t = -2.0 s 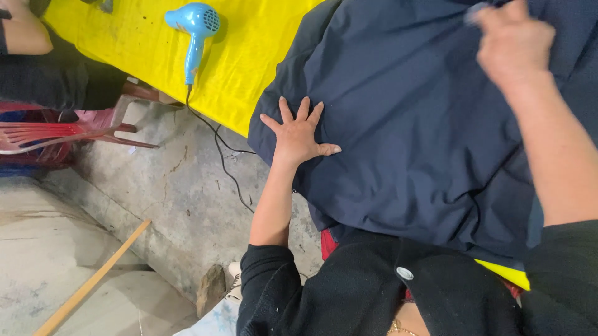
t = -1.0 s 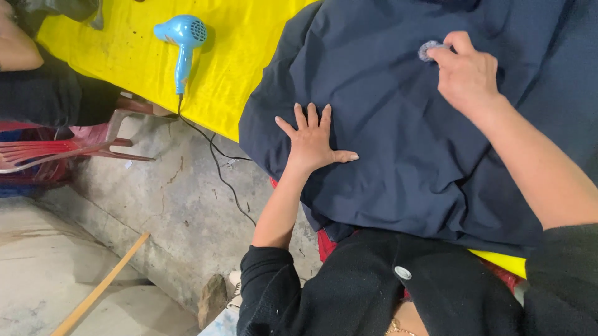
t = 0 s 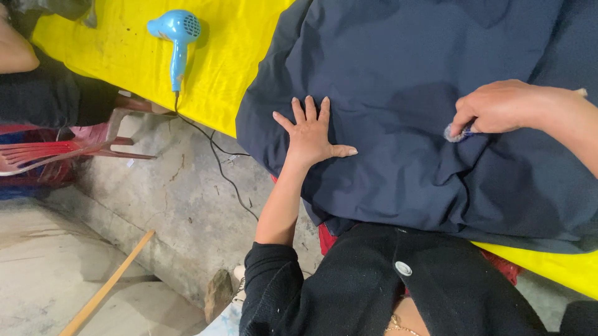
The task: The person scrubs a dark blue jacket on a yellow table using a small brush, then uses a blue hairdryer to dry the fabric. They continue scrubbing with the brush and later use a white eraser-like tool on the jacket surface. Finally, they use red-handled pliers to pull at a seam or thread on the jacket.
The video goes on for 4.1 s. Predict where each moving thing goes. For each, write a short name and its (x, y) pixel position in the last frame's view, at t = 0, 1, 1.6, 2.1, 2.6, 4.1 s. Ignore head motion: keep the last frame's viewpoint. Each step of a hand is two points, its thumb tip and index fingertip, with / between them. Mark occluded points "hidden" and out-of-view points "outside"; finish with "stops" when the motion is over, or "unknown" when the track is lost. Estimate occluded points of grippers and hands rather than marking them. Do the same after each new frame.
small brush with grey cloth head: (457, 133) (392, 162) (386, 177) (367, 174) (321, 98) (428, 154)
left hand: (358, 150)/(324, 98) (342, 161)/(326, 102) (322, 155)/(306, 99) (317, 155)/(307, 101) (319, 152)/(298, 98) (383, 149)/(372, 90)
right hand: (474, 118)/(449, 137) (408, 169)/(390, 170) (400, 179)/(381, 183) (380, 175)/(359, 178) (330, 100)/(318, 98) (443, 156)/(425, 161)

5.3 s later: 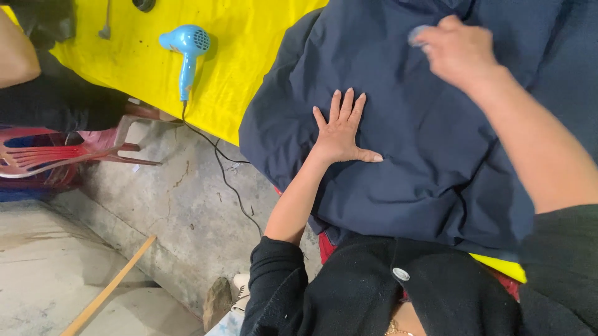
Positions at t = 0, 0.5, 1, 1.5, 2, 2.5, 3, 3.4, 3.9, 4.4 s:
small brush with grey cloth head: (420, 37) (450, 54) outside (446, 20) (389, 12) (397, 49) (443, 56) (387, 66) (348, 72) (354, 121)
left hand: (383, 161)/(362, 95) (384, 163)/(364, 96) (384, 161)/(364, 94) (386, 164)/(366, 96) (386, 161)/(366, 95) (386, 154)/(365, 93) (381, 149)/(353, 92) (353, 151)/(322, 99) stops
right hand: (430, 48)/(416, 40) (463, 59)/(449, 54) (452, 0)/(452, 3) (460, 22)/(443, 20) (396, 20)/(388, 10) (404, 58)/(394, 52) (443, 65)/(440, 53) (388, 75)/(384, 66) (358, 71)/(353, 71) (358, 127)/(356, 124)

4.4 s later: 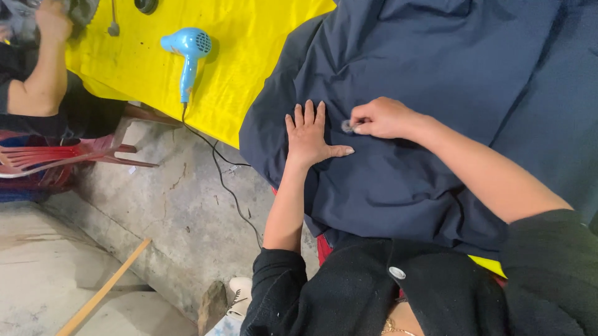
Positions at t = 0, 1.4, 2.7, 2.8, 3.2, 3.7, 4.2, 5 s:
small brush with grey cloth head: (351, 126) (406, 94) (469, 93) (441, 134) (413, 93) (385, 44) (366, 129) (415, 131)
left hand: (352, 155)/(321, 104) (353, 156)/(321, 104) (353, 151)/(320, 103) (354, 150)/(320, 102) (352, 154)/(321, 104) (353, 156)/(322, 104) (352, 156)/(322, 104) (414, 130)/(417, 113)
right hand: (355, 131)/(353, 128) (415, 102)/(399, 90) (482, 97)/(464, 89) (453, 138)/(435, 131) (421, 103)/(413, 93) (389, 49)/(386, 38) (376, 131)/(361, 128) (418, 146)/(425, 128)

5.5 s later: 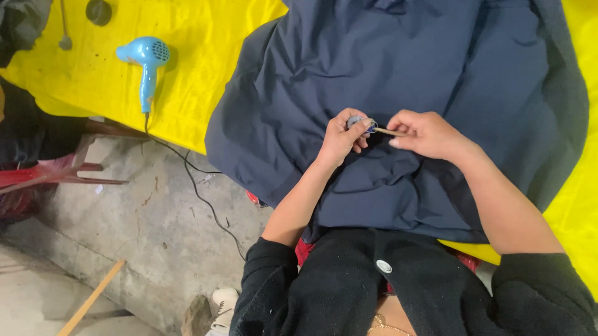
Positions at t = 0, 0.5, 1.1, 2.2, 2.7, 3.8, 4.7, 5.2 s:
left hand: (368, 120)/(367, 120) (372, 126)/(371, 122) (361, 119)/(371, 112) (363, 124)/(378, 123) (372, 134)/(374, 128) (390, 183)/(399, 155) (312, 154)/(290, 130) (313, 153)/(291, 129)
right hand: (394, 144)/(391, 131) (384, 138)/(372, 120) (387, 133)/(382, 123) (386, 138)/(384, 133) (386, 137)/(374, 128) (562, 72)/(576, 45) (592, 32)/(592, 14) unknown

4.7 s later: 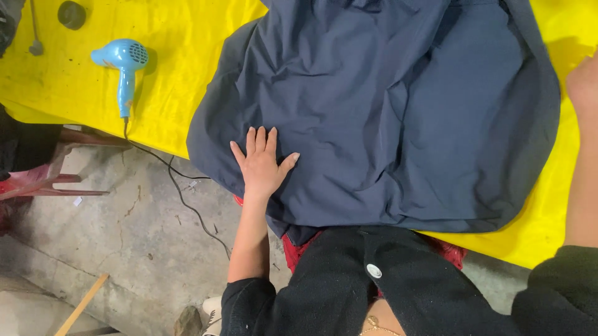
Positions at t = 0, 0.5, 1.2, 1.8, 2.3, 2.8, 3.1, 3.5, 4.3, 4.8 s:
white eraser-like block: hidden hidden (466, 44) (347, 62) (299, 86) (360, 116) (402, 58) (332, 59) (413, 65) (337, 142)
left hand: (297, 154)/(273, 131) (298, 153)/(274, 130) (296, 152)/(273, 131) (297, 153)/(274, 131) (297, 155)/(280, 135) (300, 157)/(280, 135) (300, 157)/(280, 135) (300, 157)/(280, 134) (303, 159)/(281, 134) (285, 146)/(281, 133)

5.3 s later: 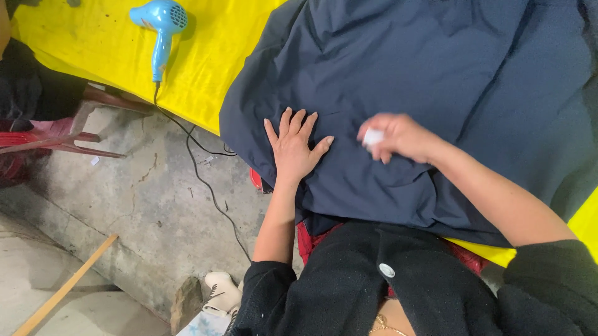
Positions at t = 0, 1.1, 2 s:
white eraser-like block: (373, 137) (343, 111) (425, 93)
right hand: (374, 141)/(368, 126) (340, 121)/(331, 105) (420, 108)/(418, 87)

